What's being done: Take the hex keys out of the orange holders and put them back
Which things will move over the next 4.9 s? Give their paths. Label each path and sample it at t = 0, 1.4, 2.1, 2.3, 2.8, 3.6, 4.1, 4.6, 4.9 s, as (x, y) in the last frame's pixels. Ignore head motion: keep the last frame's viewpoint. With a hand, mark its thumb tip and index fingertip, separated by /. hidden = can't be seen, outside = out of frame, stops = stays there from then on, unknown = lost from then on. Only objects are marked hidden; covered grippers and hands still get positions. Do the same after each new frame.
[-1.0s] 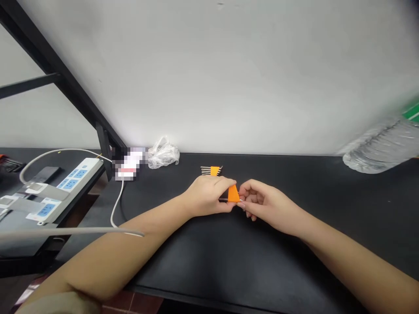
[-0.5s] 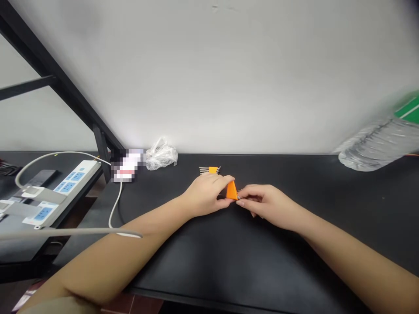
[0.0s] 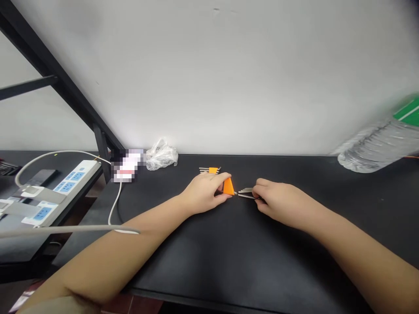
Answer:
orange hex key holder: (228, 187) (233, 194) (230, 190) (230, 190) (230, 191) (235, 198) (231, 195) stops
silver hex key: hidden hidden (251, 196) (247, 191) (243, 190) (242, 198) hidden hidden hidden
left hand: (229, 196)/(231, 179) (235, 203)/(235, 185) (233, 200)/(233, 182) (233, 200)/(233, 182) (233, 201)/(232, 184) (239, 209)/(240, 190) (233, 206)/(233, 187) stops
right hand: (262, 199)/(261, 203) (250, 199)/(244, 198) (264, 198)/(264, 202) (260, 196)/(260, 200) (259, 193)/(252, 196) (241, 200)/(242, 202) (265, 193)/(262, 194) (265, 198)/(265, 201) (264, 196)/(261, 199)

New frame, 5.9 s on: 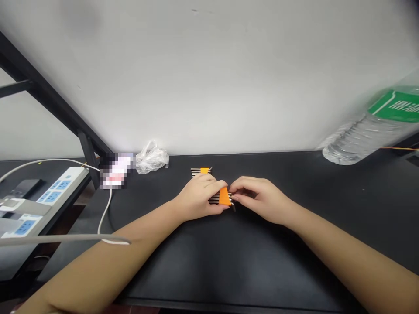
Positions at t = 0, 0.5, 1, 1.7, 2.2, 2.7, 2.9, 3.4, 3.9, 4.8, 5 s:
silver hex key: hidden (242, 187) (237, 194) (234, 192) (233, 192) (232, 194) hidden hidden hidden hidden hidden
thin silver hex key: hidden hidden hidden hidden hidden hidden (245, 185) (244, 189) (233, 190) stops
right hand: (237, 194)/(233, 195) (254, 188)/(252, 193) (253, 201)/(254, 204) (249, 197)/(247, 201) (253, 197)/(244, 202) (233, 194)/(235, 195) (248, 183)/(249, 186) (257, 190)/(256, 195) (249, 195)/(248, 200) (246, 193)/(245, 198) (245, 194)/(243, 198)

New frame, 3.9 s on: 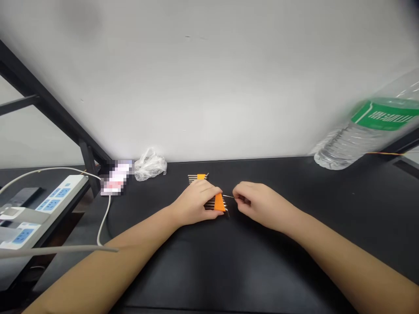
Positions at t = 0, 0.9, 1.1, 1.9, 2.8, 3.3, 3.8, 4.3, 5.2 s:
orange hex key holder: (219, 202) (220, 203) (219, 203) (223, 208) (220, 205) (221, 206) (224, 211) (224, 208) (258, 176)
orange hex key holder: (201, 177) (201, 177) (201, 177) (201, 177) (201, 177) (201, 177) (201, 177) (201, 177) (214, 199)
bunch of silver hex keys: (192, 178) (192, 178) (192, 178) (192, 178) (192, 178) (192, 178) (192, 178) (192, 178) (206, 200)
left hand: (222, 215)/(223, 194) (222, 215)/(224, 195) (222, 215)/(224, 194) (227, 221)/(229, 199) (224, 217)/(226, 195) (224, 218)/(226, 196) (226, 222)/(229, 203) (227, 221)/(231, 199) (219, 214)/(219, 192)
right hand: (243, 201)/(243, 206) (240, 199)/(239, 204) (240, 200)/(238, 204) (230, 203)/(231, 204) (246, 202)/(245, 204) (240, 203)/(238, 207) (236, 205)/(231, 206) (224, 204)/(224, 208) (236, 199)/(227, 181)

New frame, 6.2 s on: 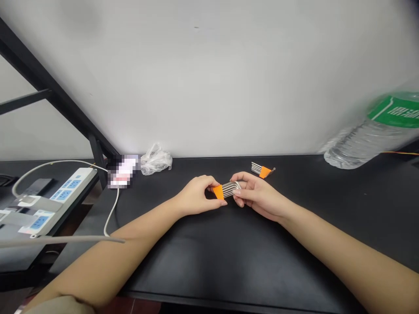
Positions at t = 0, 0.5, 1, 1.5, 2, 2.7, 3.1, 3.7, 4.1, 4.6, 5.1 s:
bunch of silver hex keys: (229, 189) (228, 190) (234, 197) (236, 200) (238, 201) (238, 201) (236, 201) (238, 200) (238, 199) (242, 205) (237, 207)
right hand: (234, 192)/(233, 183) (239, 189)/(237, 182) (240, 198)/(238, 190) (243, 197)/(238, 188) (248, 197)/(243, 192) (246, 197)/(250, 200) (245, 204)/(236, 198) (245, 199)/(240, 195) (245, 196)/(237, 191) (252, 202)/(252, 203) (244, 198)/(243, 195)

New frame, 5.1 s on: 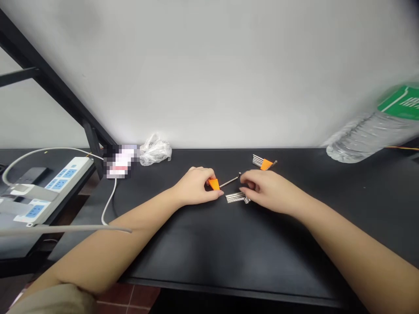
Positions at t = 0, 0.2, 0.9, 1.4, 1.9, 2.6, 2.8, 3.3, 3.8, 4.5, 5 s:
large silver hex key: (230, 181) (229, 182) (233, 187) (234, 192) (244, 186) (234, 177) (234, 174) (234, 175) (230, 176) (220, 175) hidden
left hand: (223, 195)/(215, 186) (223, 194)/(215, 186) (222, 194)/(214, 186) (223, 194)/(215, 186) (222, 194)/(221, 181) (224, 194)/(225, 177) (224, 194)/(225, 177) (224, 195)/(225, 178) (224, 197)/(224, 179) (224, 194)/(224, 176) (221, 189)/(220, 173)
right hand: (244, 189)/(243, 186) (241, 176)/(236, 173) (249, 189)/(239, 189) (248, 194)/(240, 195) (261, 190)/(260, 191) (251, 180)/(242, 181) (253, 179)/(242, 179) (255, 180)/(242, 179) (253, 184)/(238, 182) (245, 188)/(243, 190) (257, 183)/(256, 184)

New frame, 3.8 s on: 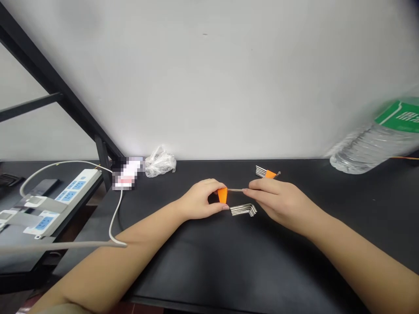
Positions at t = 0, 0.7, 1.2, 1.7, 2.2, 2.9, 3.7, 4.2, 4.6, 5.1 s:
silver hex key: hidden hidden (249, 196) (237, 189) (233, 189) hidden hidden hidden hidden hidden
silver hex key: hidden hidden hidden hidden hidden (241, 208) (237, 190) (236, 194) hidden hidden
silver hex key: hidden hidden hidden hidden hidden hidden hidden hidden (242, 211) (248, 203)
left hand: (230, 210)/(230, 191) (230, 207)/(229, 189) (227, 202)/(225, 186) (229, 205)/(227, 189) (234, 209)/(231, 191) (231, 203)/(233, 184) (232, 203)/(232, 182) (235, 209)/(236, 186) (232, 204)/(233, 181) (231, 203)/(232, 181)
right hand: (260, 197)/(244, 195) (252, 201)/(250, 203) (263, 196)/(262, 197) (250, 192)/(250, 194) (242, 194)/(236, 195) (254, 205)/(253, 207) (251, 193)/(247, 194) (242, 197)/(238, 198) (249, 202)/(248, 205) (262, 206)/(260, 206)

